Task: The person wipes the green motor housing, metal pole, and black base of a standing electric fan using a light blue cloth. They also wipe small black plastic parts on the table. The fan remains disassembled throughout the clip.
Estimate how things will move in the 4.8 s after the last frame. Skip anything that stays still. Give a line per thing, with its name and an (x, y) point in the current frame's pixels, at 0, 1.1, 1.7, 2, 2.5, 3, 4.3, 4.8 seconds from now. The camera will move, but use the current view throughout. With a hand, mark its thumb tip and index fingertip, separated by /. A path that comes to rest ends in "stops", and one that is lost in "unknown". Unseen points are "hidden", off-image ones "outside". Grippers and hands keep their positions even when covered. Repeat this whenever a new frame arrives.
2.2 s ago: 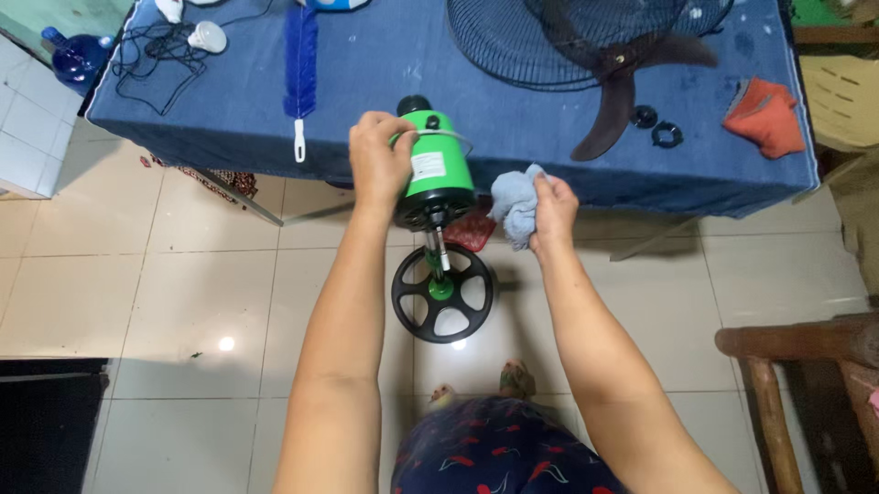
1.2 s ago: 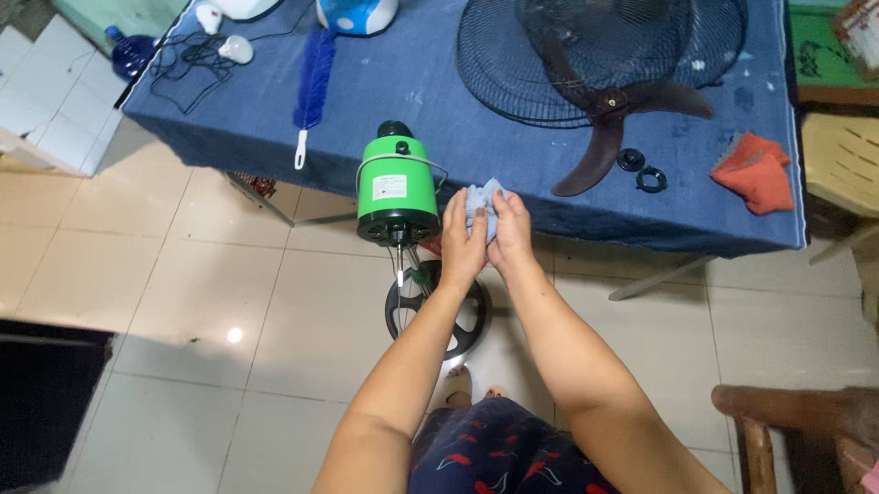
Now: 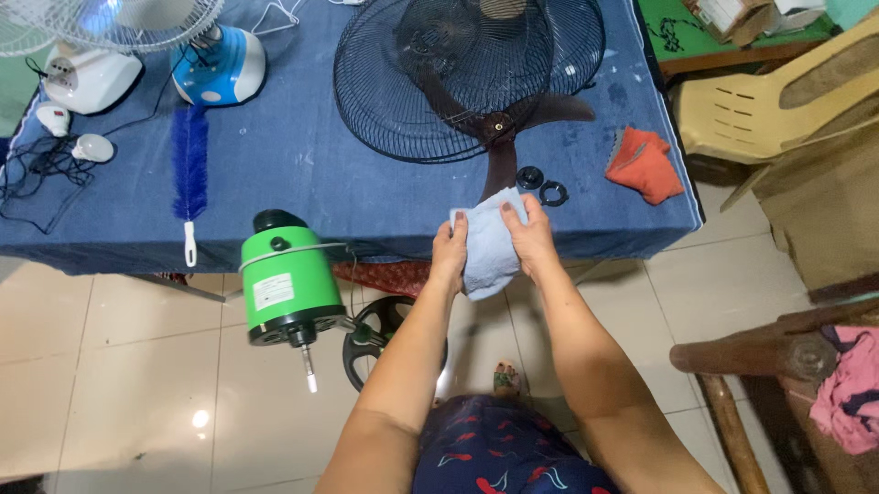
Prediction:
light blue cloth: (489, 243) (504, 201) (543, 146) (586, 146) (596, 131) (549, 134) (513, 131) (505, 112)
black plastic ring nut: (552, 193) hidden hidden hidden (558, 186) (521, 143) (500, 100) (489, 92)
left hand: (462, 214)/(468, 217) (484, 196)/(469, 181) (558, 153)/(556, 145) (519, 155)/(520, 151) (559, 201)/(557, 172) (510, 132)/(527, 134) (499, 103)/(499, 106) (477, 70)/(481, 94)
right hand: (503, 204)/(504, 205) (523, 155)/(526, 144) (569, 144)/(550, 135) (563, 144)/(568, 130) (571, 127)/(579, 116) (557, 124)/(546, 110) (510, 106)/(512, 99) (501, 96)/(501, 84)

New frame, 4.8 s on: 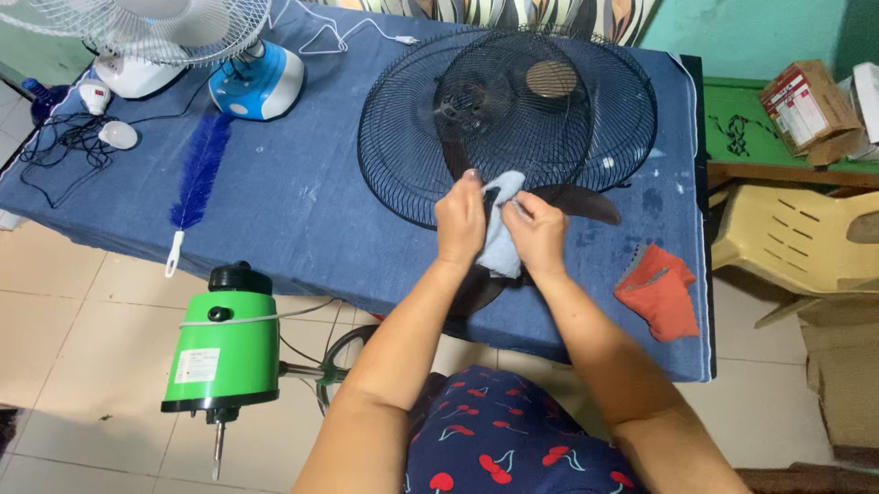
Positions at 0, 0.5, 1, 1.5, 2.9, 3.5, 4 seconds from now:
light blue cloth: (501, 226) (498, 217) (490, 218) (467, 225) (405, 239) (417, 247) (396, 254)
black plastic ring nut: (489, 199) (481, 198) (462, 204) (443, 210) (380, 207) (388, 214) hidden
left hand: (476, 177)/(481, 198) (451, 170)/(465, 190) (464, 193)/(464, 205) (395, 181)/(429, 205) (339, 199)/(380, 217) (362, 190)/(384, 212) (368, 200)/(387, 214)
right hand: (500, 208)/(504, 195) (504, 194)/(495, 188) (491, 190)/(484, 198) (467, 211)/(457, 199) (402, 233)/(396, 214) (418, 230)/(410, 213) (393, 246)/(394, 223)

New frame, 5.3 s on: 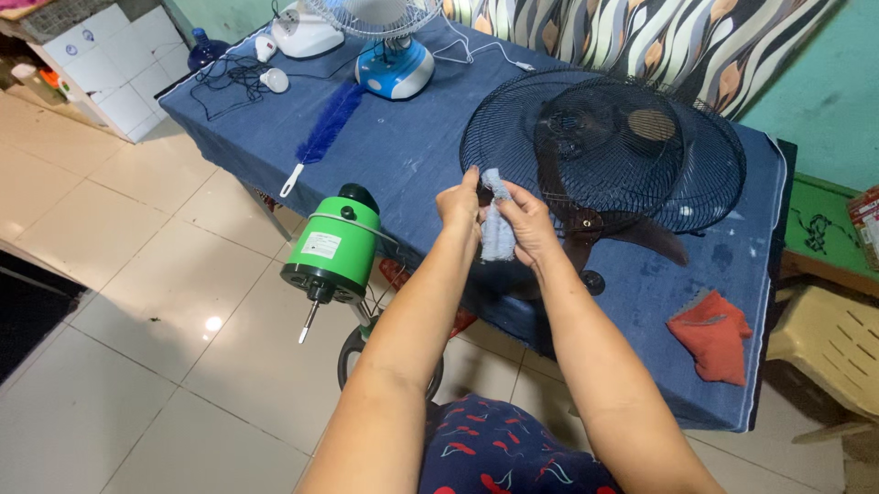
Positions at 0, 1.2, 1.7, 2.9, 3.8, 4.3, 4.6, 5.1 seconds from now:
light blue cloth: (496, 220) (488, 230) (472, 239) (453, 280) (449, 279) (410, 272) (410, 292) (390, 305)
black plastic ring nut: (483, 195) (484, 220) hidden (446, 254) (440, 256) (429, 256) (423, 256) (417, 262)
left hand: (473, 167)/(482, 187) (482, 202)/(481, 215) (465, 215)/(467, 221) (445, 270)/(451, 265) (427, 254)/(434, 238) (401, 227)/(442, 238) (403, 234)/(439, 247) (405, 243)/(434, 254)
right hand: (494, 202)/(491, 184) (497, 220)/(501, 209) (483, 232)/(482, 219) (469, 238)/(462, 234) (469, 249)/(455, 251) (403, 281)/(411, 257) (402, 305)/(404, 277) (380, 314)/(393, 296)

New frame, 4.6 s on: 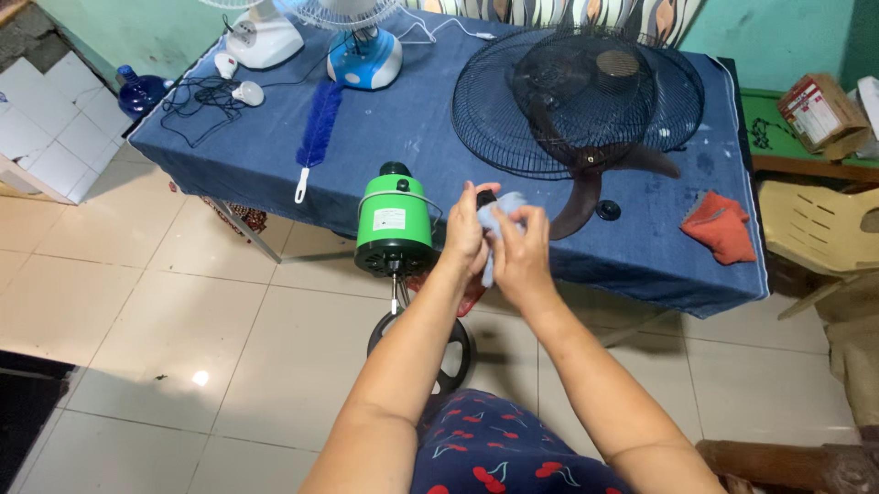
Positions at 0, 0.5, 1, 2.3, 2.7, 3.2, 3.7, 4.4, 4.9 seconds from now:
light blue cloth: (500, 222) (489, 236) (490, 234) (466, 229) (465, 234) (440, 214) (443, 205) (492, 208) (470, 233)
black plastic ring nut: (486, 200) (481, 208) (480, 213) hidden (469, 209) (459, 190) (442, 205) (450, 203) (461, 202)
left hand: (466, 185)/(497, 190) (467, 193)/(493, 198) (465, 200)/(493, 202) (448, 201)/(471, 204) (454, 192)/(482, 195) (440, 175)/(464, 178) (434, 181)/(455, 180) (433, 186)/(459, 181) (452, 183)/(471, 181)
right hand: (494, 237)/(493, 210) (481, 247)/(491, 226) (486, 255)/(482, 231) (468, 233)/(460, 208) (472, 245)/(468, 224) (446, 223)/(444, 206) (447, 193)/(450, 184) (504, 177)/(511, 177) (473, 210)/(482, 207)

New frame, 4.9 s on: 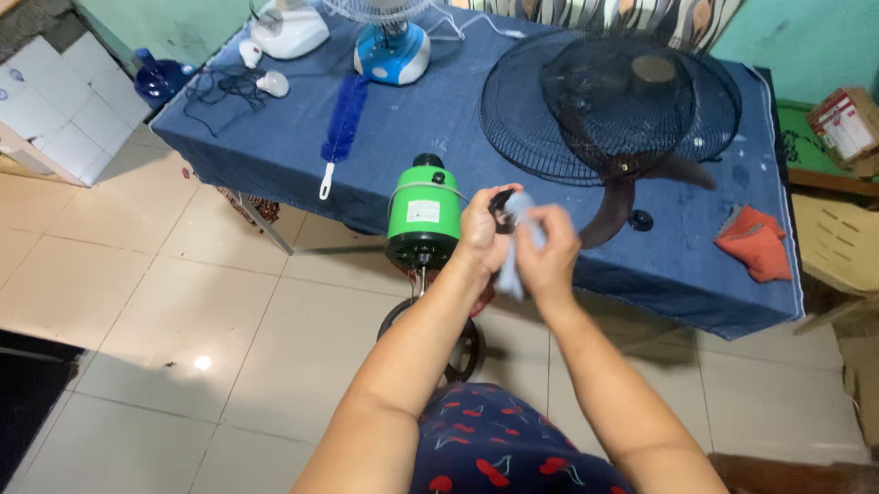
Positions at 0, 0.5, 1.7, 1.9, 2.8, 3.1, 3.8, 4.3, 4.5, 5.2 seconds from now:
light blue cloth: (518, 242) (547, 234) (535, 268) (536, 267) (547, 243) (555, 239) (581, 242) (621, 254) (626, 256) (633, 255)
black plastic ring nut: (503, 207) (520, 192) (542, 198) (541, 203) (530, 212) (526, 203) (533, 204) (524, 199) stops
left hand: (495, 188)/(515, 187) (494, 178)/(510, 188) (531, 195)/(536, 199) (529, 197)/(539, 198) (514, 206)/(528, 207) (511, 197)/(525, 200) (530, 206)/(509, 203) (550, 187)/(547, 188) (594, 199)/(592, 196) (627, 236)/(642, 218)
right hand: (523, 219)/(532, 216) (578, 201)/(572, 203) (550, 220)/(539, 214) (556, 222)/(543, 217) (572, 216)/(554, 214) (589, 221)/(569, 214) (618, 235)/(599, 223) (660, 254)/(646, 237) (669, 250)/(649, 234) (661, 240)/(642, 231)

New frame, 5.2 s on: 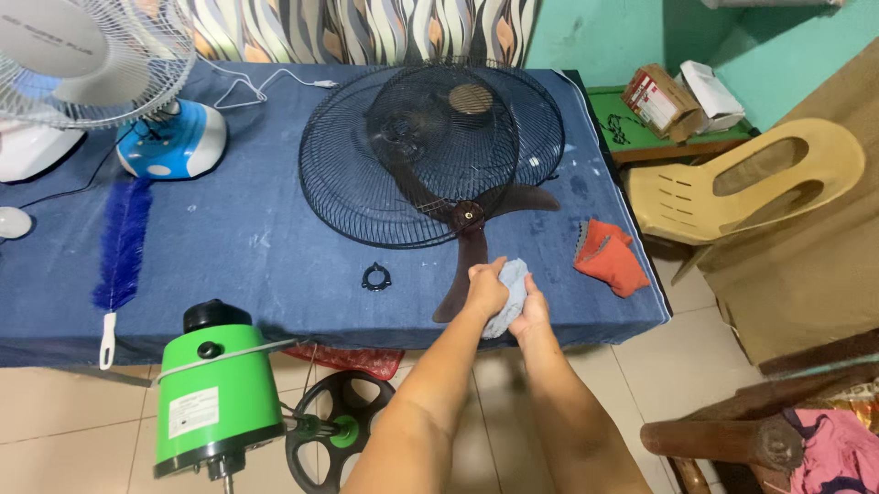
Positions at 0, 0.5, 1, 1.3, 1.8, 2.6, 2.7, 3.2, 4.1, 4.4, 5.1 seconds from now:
light blue cloth: (508, 296) (491, 288) (425, 284) (280, 334) (202, 347) (144, 408) (148, 378) (197, 427) (177, 437) (166, 425) (231, 405)
round black plastic cap: hidden hidden (368, 267) hidden hidden hidden hidden (193, 368) hidden hidden (198, 369)
left hand: (495, 283)/(505, 258) (476, 249)/(484, 246) (336, 244)/(378, 249) (260, 274)/(320, 265) (181, 335)/(253, 311) (136, 354)/(194, 330) (145, 346)/(196, 327) (144, 365)/(205, 333) (131, 392)/(228, 354) (100, 386)/(185, 337) (102, 379)/(186, 322)
right hand: (528, 274)/(509, 268) (514, 259)/(492, 255) (450, 242)/(421, 236) (303, 355)/(289, 325) (216, 369)/(222, 342) (150, 426)/(138, 396) (153, 394)/(157, 365) (190, 423)/(197, 403) (188, 432)/(183, 412) (195, 424)/(185, 394) (214, 378)/(207, 361)

